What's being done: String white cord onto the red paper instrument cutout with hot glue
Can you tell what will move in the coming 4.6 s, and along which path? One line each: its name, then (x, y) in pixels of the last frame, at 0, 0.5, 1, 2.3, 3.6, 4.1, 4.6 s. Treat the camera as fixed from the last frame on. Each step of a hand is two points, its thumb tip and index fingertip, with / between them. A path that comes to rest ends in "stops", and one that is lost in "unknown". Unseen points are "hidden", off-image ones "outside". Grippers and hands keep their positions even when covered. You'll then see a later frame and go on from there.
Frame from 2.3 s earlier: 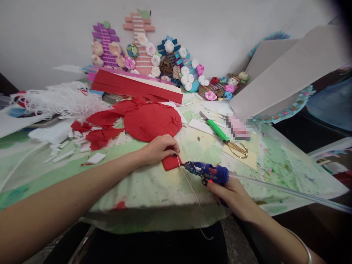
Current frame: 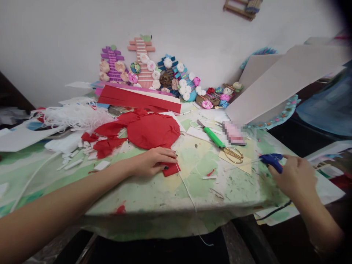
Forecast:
red paper instrument cutout: (154, 132) (155, 133) (156, 133) (156, 131) (156, 123) (149, 124) (149, 122)
white cord: (193, 202) (193, 201) (192, 199) (190, 193) (215, 171) (215, 179) (211, 167)
left hand: (165, 165)/(179, 165) (165, 167)/(179, 166) (161, 164)/(178, 165) (169, 156)/(180, 154) (176, 138)/(186, 135) (172, 145)/(182, 143) (174, 131)/(184, 127)
right hand: (269, 161)/(283, 157) (207, 224)/(203, 224) (195, 221)/(191, 226) (196, 219)/(195, 220) unknown

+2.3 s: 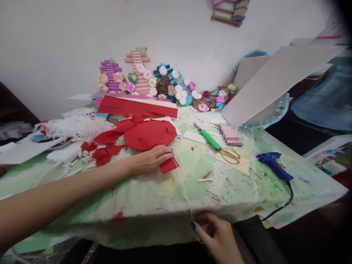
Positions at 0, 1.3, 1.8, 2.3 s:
red paper instrument cutout: (151, 137) (147, 129) (141, 131) (139, 130)
white cord: (186, 197) (206, 173) (206, 181) (200, 168)
left hand: (164, 161)/(174, 158) (167, 142)/(177, 139) (164, 150)/(173, 147) (163, 136)/(173, 132)

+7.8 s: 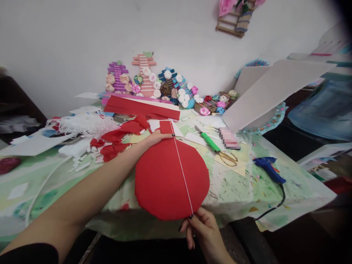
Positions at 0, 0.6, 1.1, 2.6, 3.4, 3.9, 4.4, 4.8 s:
blue hot glue gun: (268, 167) (268, 167) (268, 167) (268, 167) (268, 166) (279, 164) (291, 169) (207, 174)
red paper instrument cutout: (172, 176) (181, 168) (185, 152) (180, 139) (178, 142) (171, 136) stops
white cord: (183, 170) (187, 165) (188, 152) (177, 140) (173, 142) (160, 142) (160, 143) (160, 145)
left hand: (176, 135)/(174, 135) (177, 147)/(176, 141) (183, 142)/(183, 137) (168, 156)/(178, 146) (165, 154)/(174, 144) (157, 146)/(163, 135) stops
right hand: (189, 211)/(184, 218) (193, 199)/(188, 210) (193, 171)/(187, 179) (176, 162)/(171, 160) (265, 172)/(280, 175) (272, 169)/(281, 175) (270, 168)/(258, 170) (196, 181)/(190, 185)

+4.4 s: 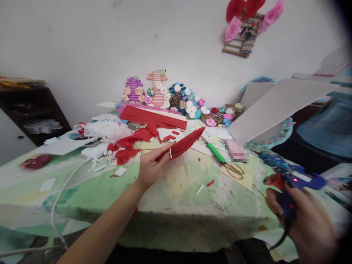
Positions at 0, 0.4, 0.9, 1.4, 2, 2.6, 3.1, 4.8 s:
blue hot glue gun: (294, 183) (212, 180) (202, 179) (204, 180) (204, 181) (205, 181) (204, 181) (270, 179)
left hand: (167, 152)/(173, 143) (168, 154)/(174, 145) (169, 156)/(176, 146) (171, 156)/(170, 149) (171, 157)/(172, 151) (170, 156)/(171, 151) stops
right hand: (274, 181)/(262, 182) (202, 187)/(197, 191) (191, 187)/(189, 191) (191, 188)/(190, 189) (190, 190)/(190, 194) (191, 190)/(190, 194) (191, 189)/(190, 192) (262, 184)/(268, 186)

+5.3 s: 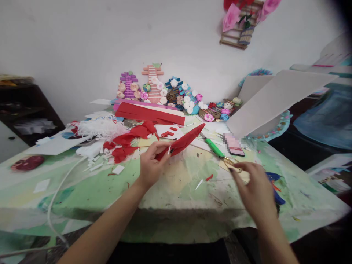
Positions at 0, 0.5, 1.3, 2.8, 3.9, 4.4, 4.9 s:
red paper instrument cutout: (181, 142) (183, 144) (184, 143) (183, 143) (184, 144) (170, 134) (161, 140)
white cord: (169, 149) (172, 151) (174, 150) (173, 149) (173, 150) (159, 132) (136, 116)
left hand: (170, 151)/(170, 145) (172, 154)/(173, 148) (172, 153)/(173, 147) (170, 153)/(171, 147) (171, 153)/(172, 148) (157, 133)/(154, 130) (136, 120)/(136, 118)
right hand: (233, 171)/(233, 170) (175, 159)/(173, 162) (178, 158)/(175, 161) (181, 153)/(179, 155) (181, 152)/(179, 153) (205, 155)/(202, 150) (250, 160)/(251, 153)

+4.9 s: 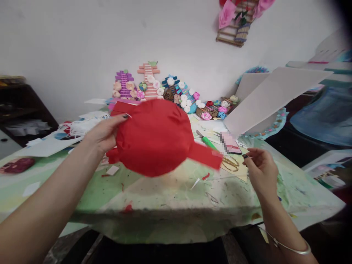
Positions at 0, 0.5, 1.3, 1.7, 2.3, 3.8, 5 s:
red paper instrument cutout: (156, 139) (158, 199) stops
white cord: (129, 115) (163, 155) stops
small white stick: (195, 183) (185, 165) (170, 140) (167, 145) (165, 147) (166, 146) (178, 139)
left hand: (129, 119)/(129, 116) (163, 155)/(163, 155) stops
right hand: (246, 157)/(247, 151) (199, 181)/(197, 186) (168, 145)/(168, 146) (166, 149)/(165, 151) (166, 151)/(165, 153) (166, 150)/(165, 152) (178, 144)/(177, 145)

